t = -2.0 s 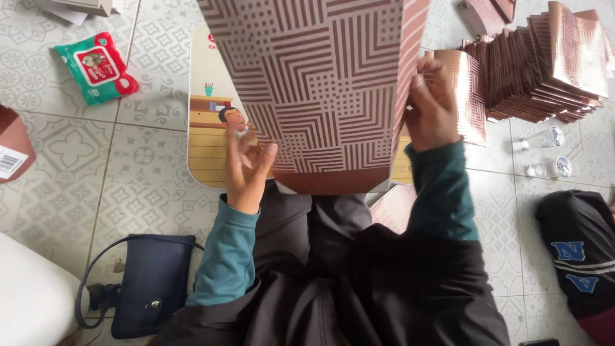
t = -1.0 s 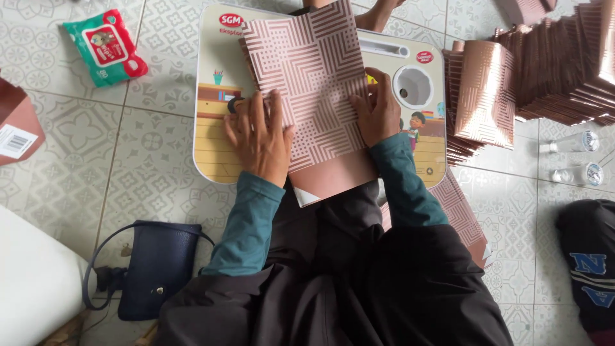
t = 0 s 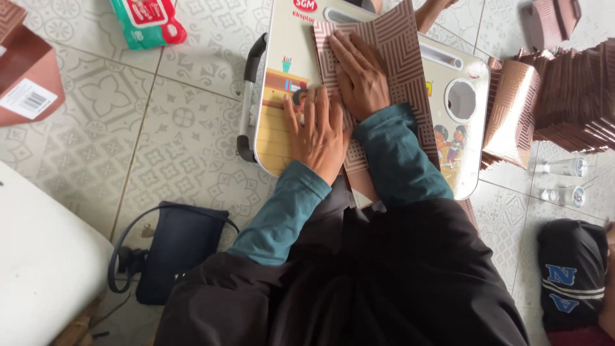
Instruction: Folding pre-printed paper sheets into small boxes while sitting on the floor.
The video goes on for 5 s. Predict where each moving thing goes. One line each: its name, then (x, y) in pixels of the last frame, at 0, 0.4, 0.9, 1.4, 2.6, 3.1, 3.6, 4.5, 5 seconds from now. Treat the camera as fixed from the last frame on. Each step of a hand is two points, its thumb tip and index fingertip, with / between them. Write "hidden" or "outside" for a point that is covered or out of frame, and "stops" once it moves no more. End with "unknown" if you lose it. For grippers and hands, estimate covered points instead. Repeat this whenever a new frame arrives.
rose-gold patterned paper sheet: (377, 101) (376, 101) (381, 105) (382, 110) (386, 125) (390, 121) (366, 110) (367, 108) (388, 126)
left hand: (347, 127)/(332, 96) (348, 130)/(332, 95) (345, 134)/(336, 98) (345, 130)/(335, 91) (392, 101)/(389, 65) (388, 101)/(388, 66) (385, 101)/(390, 65) (381, 99)/(391, 61) (386, 95)/(412, 73)

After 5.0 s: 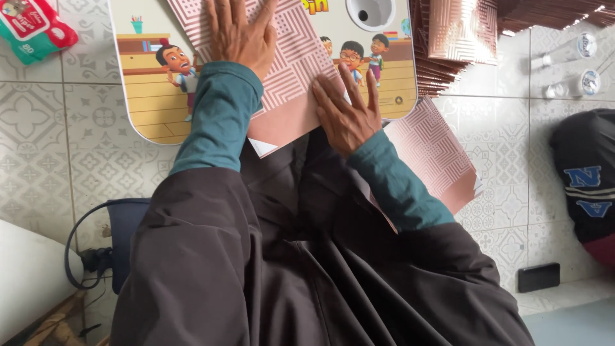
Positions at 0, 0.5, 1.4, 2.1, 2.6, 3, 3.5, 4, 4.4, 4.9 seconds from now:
rose-gold patterned paper sheet: (274, 53) (262, 61) (361, 257) (363, 224) (366, 219) (350, 197) (347, 188) (357, 194) (364, 202) (370, 208)
left hand: (268, 20)/outside (272, 31)/outside (354, 324)/(376, 296) (330, 297)/(316, 305) (320, 235)/(340, 251) (321, 263)/(338, 227) (319, 250)/(321, 229) (328, 246)/(319, 254) (332, 250)/(322, 260) (346, 217)/(345, 236)
right hand: (320, 107)/(315, 80) (332, 125)/(328, 115) (391, 197)/(386, 185) (386, 263)/(356, 268) (394, 238)/(370, 206) (336, 262)/(344, 206) (339, 247)/(336, 217) (341, 247)/(336, 242) (339, 245)/(344, 250) (354, 256)/(359, 252)

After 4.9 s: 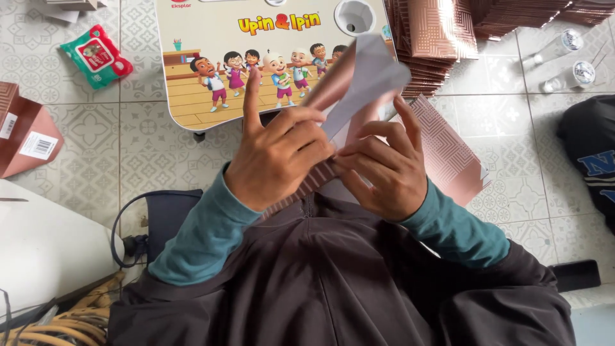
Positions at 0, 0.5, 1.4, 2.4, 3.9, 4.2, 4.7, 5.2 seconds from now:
rose-gold patterned paper sheet: (341, 120) (332, 113) (321, 110) (321, 107) (333, 184) (335, 189) (335, 170) (303, 121)
left hand: (326, 134)/(326, 147) (336, 185)/(319, 158) (314, 155)/(312, 158) (310, 154)/(311, 161) (283, 142)/(294, 141) (290, 144)/(297, 144) (268, 124)/(280, 83) (353, 187)/(344, 177)
right hand: (335, 165)/(337, 158) (342, 161)/(342, 147) (341, 161)/(336, 124) (323, 159)/(323, 154) (325, 130)/(328, 125) (303, 135)/(305, 134) (354, 104)/(354, 102) (342, 153)/(326, 121)

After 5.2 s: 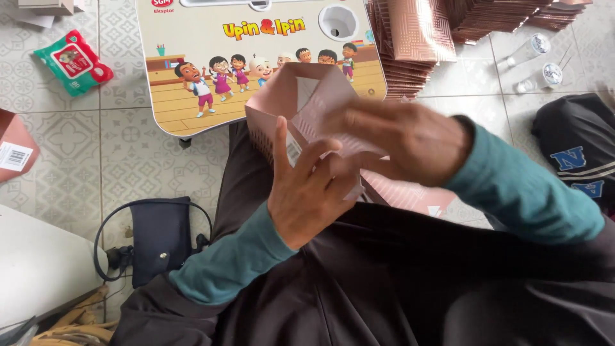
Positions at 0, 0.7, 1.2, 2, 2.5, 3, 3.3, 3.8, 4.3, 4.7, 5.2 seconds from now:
rose-gold patterned paper sheet: (307, 120) (329, 138) (336, 126) (331, 123) (338, 125) (335, 122) (324, 122) (311, 132) (311, 120) (310, 122) (309, 139)
left hand: (357, 184)/(349, 175) (326, 174)/(312, 172) (321, 189)/(327, 139) (320, 167)/(318, 144) (324, 150)/(322, 151) (329, 150)/(323, 159) (316, 142)/(313, 147) (299, 147)/(301, 150) (319, 160)/(316, 158) (321, 160)/(319, 159) (288, 139)/(279, 96)
right hand: (347, 151)/(331, 119) (385, 183)/(351, 178) (355, 159)/(351, 130) (338, 176)/(333, 136) (349, 170)/(346, 157) (339, 160)/(336, 160) (353, 155)/(354, 162) (347, 161)/(345, 138) (342, 171)/(344, 155) (338, 166)/(339, 160) (325, 190)/(324, 176)

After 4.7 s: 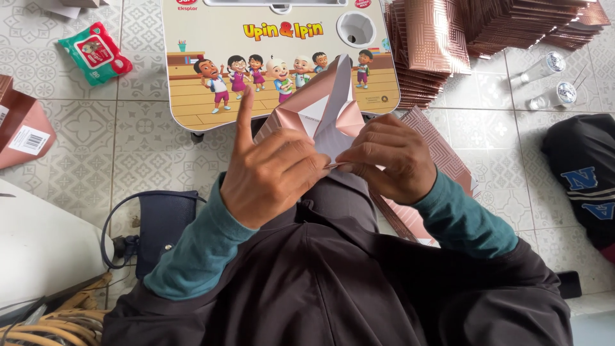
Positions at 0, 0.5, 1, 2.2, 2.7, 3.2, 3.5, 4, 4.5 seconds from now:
rose-gold patterned paper sheet: (317, 123) (315, 139) (334, 187) (335, 201) (306, 81) (318, 54) (304, 59) (306, 38) (296, 38)
left hand: (326, 161)/(324, 160) (295, 139)/(288, 96) (299, 153)/(320, 143) (316, 153)/(322, 155) (282, 182)/(211, 77) (277, 106)/(273, 66) (273, 106)/(273, 77) (253, 66)/(267, 50) (260, 74)/(265, 66)
right hand: (343, 167)/(344, 162) (329, 190)/(329, 176) (340, 161)/(342, 132) (328, 147)/(334, 149) (409, 30)/(415, 33) (360, 120)/(386, 90) (345, 101)/(349, 75) (352, 74)/(353, 59) (335, 67)/(334, 55)

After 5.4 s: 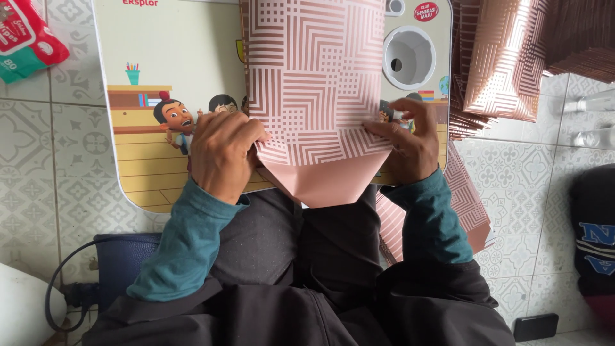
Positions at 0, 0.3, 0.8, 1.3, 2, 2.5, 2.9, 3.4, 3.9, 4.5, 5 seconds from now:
rose-gold patterned paper sheet: (317, 86) (323, 86) (321, 88) (319, 92) (320, 97) (322, 104) (323, 101) (319, 102) (321, 99) (315, 97) (322, 94)
left hand: (265, 134)/(260, 137) (256, 125)/(267, 131) (270, 120)/(261, 117) (270, 125)/(259, 119) (306, 159)/(275, 109) (279, 145)/(261, 111) (262, 129)/(252, 135) (263, 123)/(247, 136) (298, 152)/(281, 122) (312, 148)/(290, 116) (313, 145)/(303, 113)
right hand: (371, 127)/(367, 122) (370, 129)/(358, 125) (386, 124)/(379, 118) (367, 124)/(377, 85) (343, 154)/(355, 121) (344, 161)/(358, 123) (345, 161)/(357, 123) (348, 158)/(357, 123) (352, 155)/(357, 134) (321, 158)/(325, 129) (316, 150)/(305, 125)

